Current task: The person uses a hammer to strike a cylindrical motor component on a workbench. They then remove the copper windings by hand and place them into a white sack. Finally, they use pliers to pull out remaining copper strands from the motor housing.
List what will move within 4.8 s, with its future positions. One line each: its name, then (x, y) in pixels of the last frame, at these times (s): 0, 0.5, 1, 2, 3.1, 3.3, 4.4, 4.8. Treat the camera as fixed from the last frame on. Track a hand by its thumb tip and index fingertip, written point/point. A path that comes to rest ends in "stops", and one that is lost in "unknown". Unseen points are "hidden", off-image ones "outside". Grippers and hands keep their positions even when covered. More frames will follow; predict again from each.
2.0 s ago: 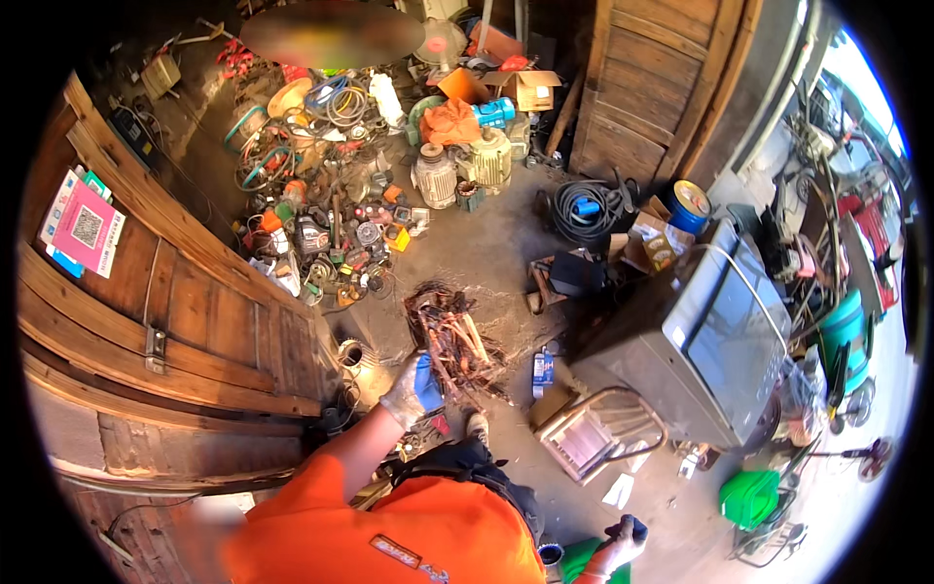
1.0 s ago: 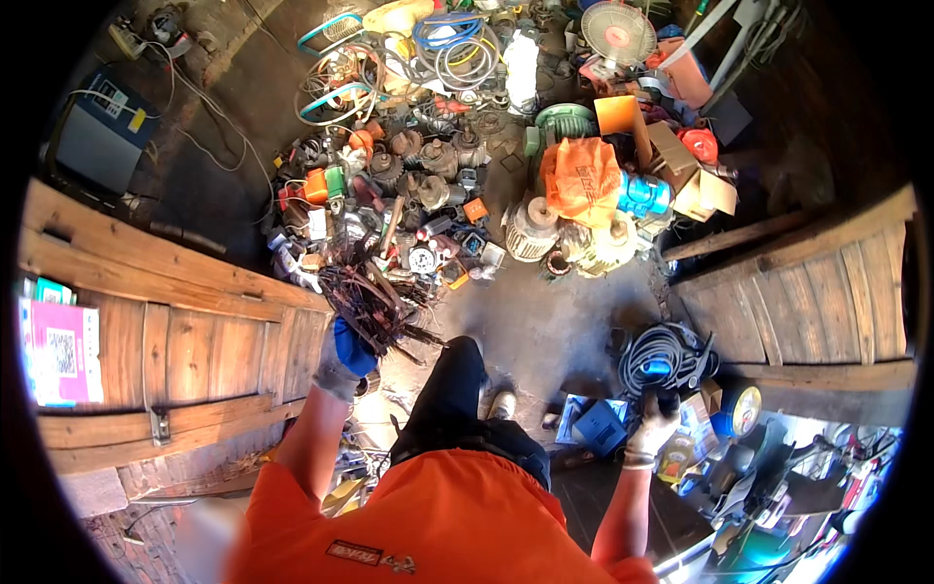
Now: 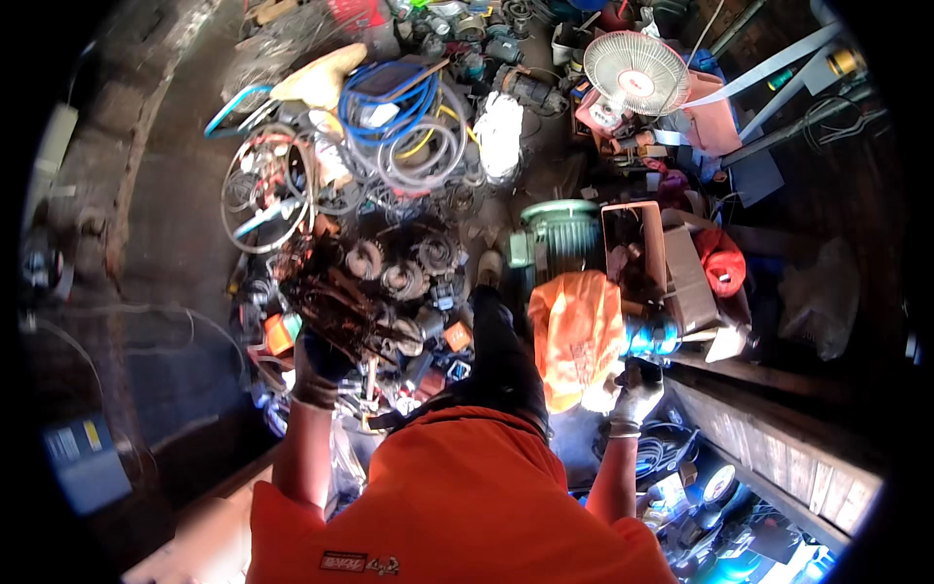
bundle of copper windings: (340, 304) (385, 68) outside outside outside outside outside outside
left hand: (313, 306)/(336, 286) (362, 65)/(387, 51) outside outside outside outside outside outside
right hand: (634, 362)/(635, 362) (675, 207)/(677, 205) (711, 114)/(711, 117) (670, 31)/(673, 35) (638, 27)/(642, 30) (631, 29)/(633, 31) (689, 46)/(690, 48) (673, 50)/(676, 54)

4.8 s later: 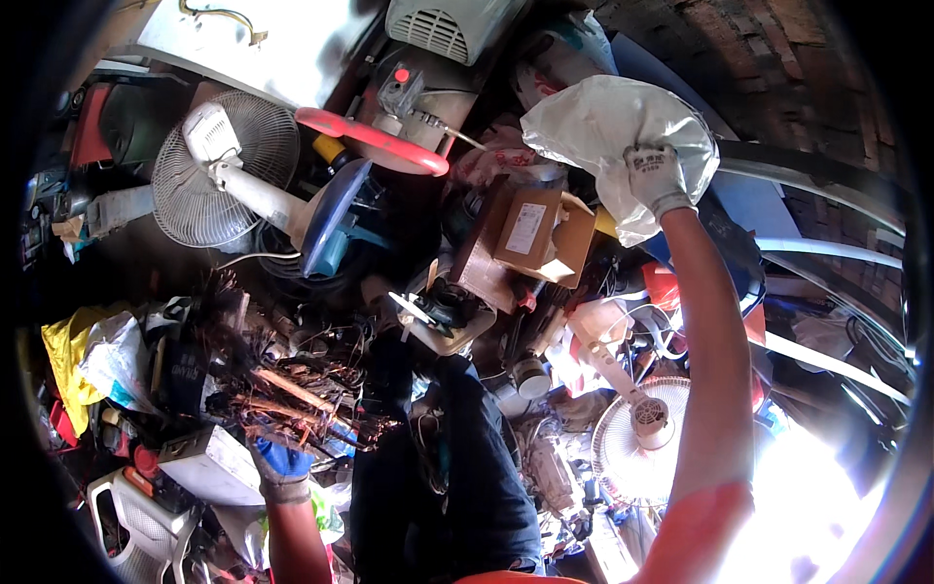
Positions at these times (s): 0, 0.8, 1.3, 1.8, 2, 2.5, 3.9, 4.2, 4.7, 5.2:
bundle of copper windings: (292, 385) (299, 388) (319, 372) (417, 349) (446, 327) (444, 336) (435, 369) (432, 361) (622, 350) (655, 271)
white woven sack: (610, 134) (602, 148) (590, 148) (618, 130) (608, 145) (599, 145) (581, 157) (591, 171) (594, 164) (601, 147)
left hand: (237, 417)/(263, 382) (246, 423)/(270, 383) (254, 404)/(293, 371) (387, 387)/(389, 361) (432, 395)/(414, 357) (417, 382)/(419, 354) (397, 422)/(407, 381) (396, 400)/(396, 370) (611, 374)/(602, 325) (651, 246)/(661, 256)
right hand: (628, 172)/(630, 161) (633, 181)/(634, 167) (619, 151)/(616, 115) (660, 118)/(650, 98) (668, 159)/(656, 140) (649, 230)/(666, 232) (563, 270)/(563, 245) (626, 251)/(659, 248) (688, 215)/(693, 211) (706, 212)/(706, 204)

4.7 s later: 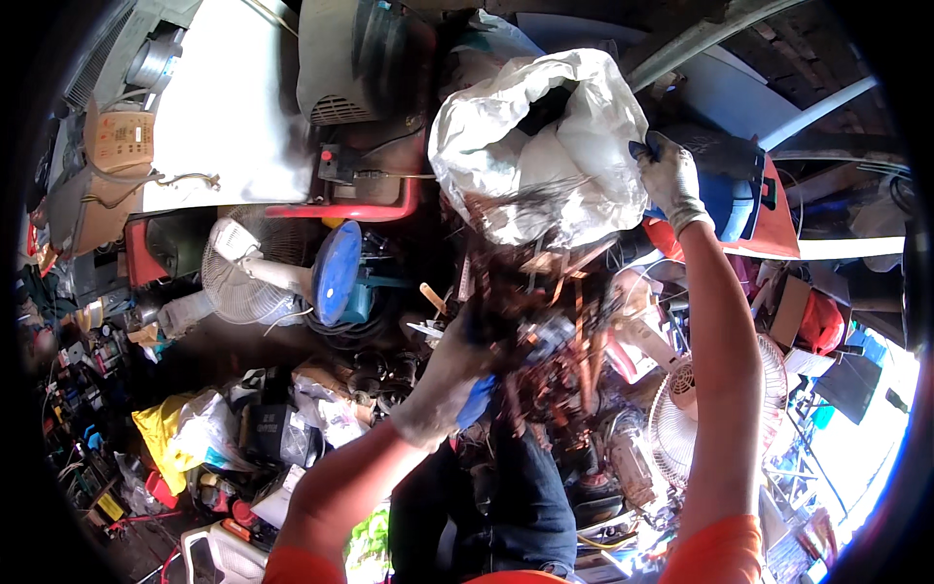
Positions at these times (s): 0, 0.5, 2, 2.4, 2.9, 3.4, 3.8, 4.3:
bundle of copper windings: (537, 314) (580, 220) hidden hidden hidden hidden hidden hidden
white woven sack: (537, 143) (530, 125) (537, 134) (559, 154) stops
left hand: (517, 340)/(514, 294) (557, 197)/(584, 201) (482, 95)/(488, 96) (514, 198)/(518, 191) (489, 382)/(479, 382) (604, 490)/(615, 458) (670, 469)/(667, 454) (690, 442)/(687, 425)
right hand: (633, 146)/(643, 140) (648, 133)/(650, 125) (666, 103)/(653, 96) (678, 436)/(685, 420) outside (604, 554)/(602, 549) (637, 547)/(633, 541) (599, 565)/(594, 561)

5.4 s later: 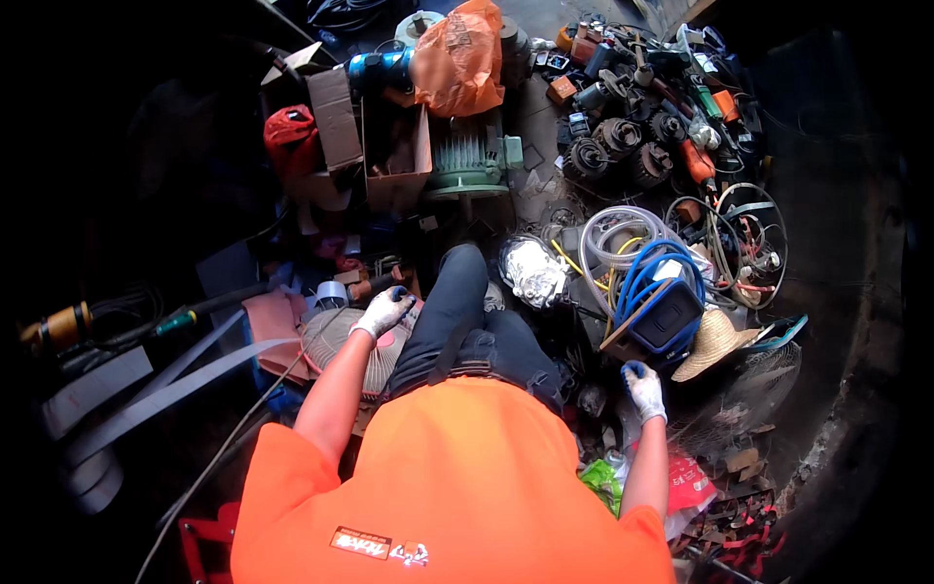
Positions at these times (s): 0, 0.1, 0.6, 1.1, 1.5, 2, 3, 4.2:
left hand: (411, 297)/(405, 291) (403, 286)/(398, 279) (384, 210)/(381, 206) (407, 174)/(399, 178) (454, 128)/(450, 134) (450, 244)/(453, 254) (454, 280)/(458, 288) (405, 262)/(392, 257)
right hand: (626, 367)/(628, 363) (617, 367)/(621, 364) (622, 286)/(628, 286) (635, 247)/(638, 248) (669, 213)/(667, 215) (635, 65)/(633, 71) (619, 118)/(621, 123) (597, 148)/(599, 153)

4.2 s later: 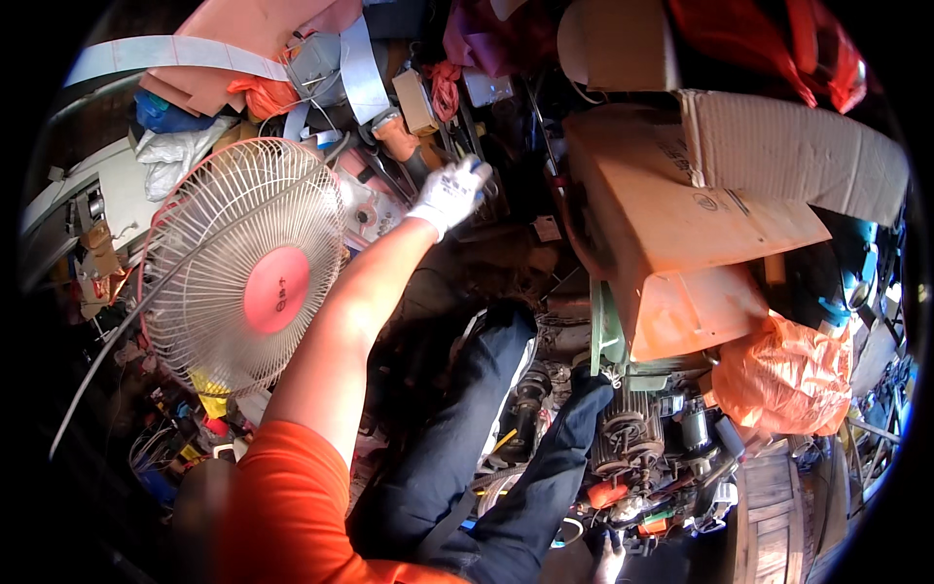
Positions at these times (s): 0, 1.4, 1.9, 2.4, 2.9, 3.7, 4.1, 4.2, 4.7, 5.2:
metal pliers: hidden outside (732, 567) (812, 538) hidden hidden hidden hidden hidden hidden
left hand: (477, 197)/(483, 169) outside (773, 576)/(781, 567) unknown
right hand: (604, 531)/(602, 521) outside (726, 578)/(728, 565) (798, 555)/(800, 547) unknown

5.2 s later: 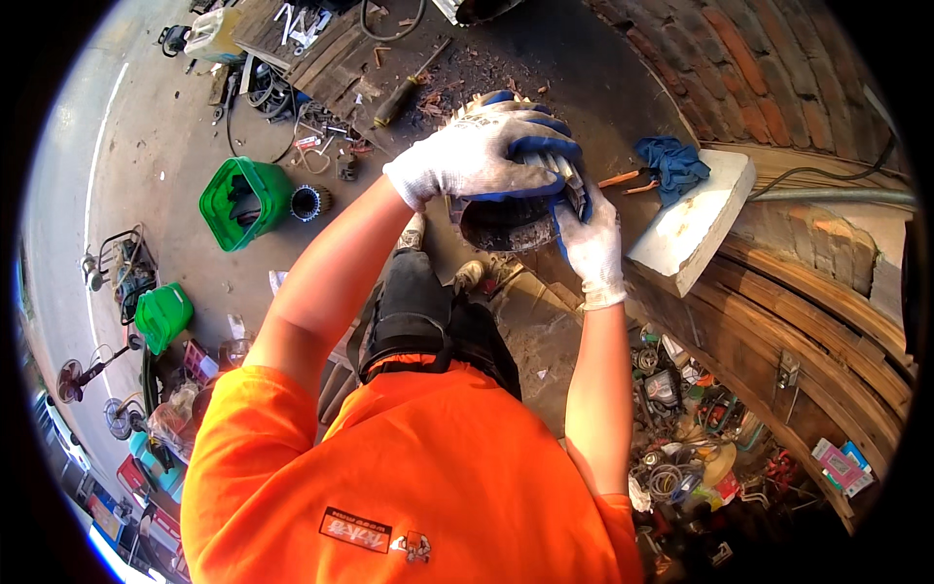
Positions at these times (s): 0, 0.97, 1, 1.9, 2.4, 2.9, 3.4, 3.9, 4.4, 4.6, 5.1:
metal pliers: hidden (591, 287) (592, 296) (529, 262) (523, 254) (520, 253) (571, 262) (547, 255) (534, 255) (539, 249) (591, 268)
finned cylindrical motor housing: (514, 190) (494, 172) (495, 172) (498, 173) (495, 167) (495, 170) (496, 172) (515, 178) (517, 186) (526, 186) (535, 184)
left hand: (544, 177)/(571, 140) (537, 140)/(555, 121) (537, 141)/(556, 122) (524, 152)/(548, 127) (529, 144)/(554, 125) (535, 150)/(554, 129) (542, 136)/(559, 124) (568, 151)/(581, 137) (580, 166)/(586, 153) (598, 176)/(596, 164) (610, 170)/(605, 152)
right hand: (560, 198)/(563, 165) (634, 357)/(616, 304) (622, 346)/(612, 303) (541, 290)/(552, 257) (528, 286)/(542, 253) (518, 276)/(529, 245) (564, 312)/(572, 271) (564, 276)/(571, 250) (543, 269)/(552, 245) (541, 266)/(549, 240) (591, 309)/(606, 264)

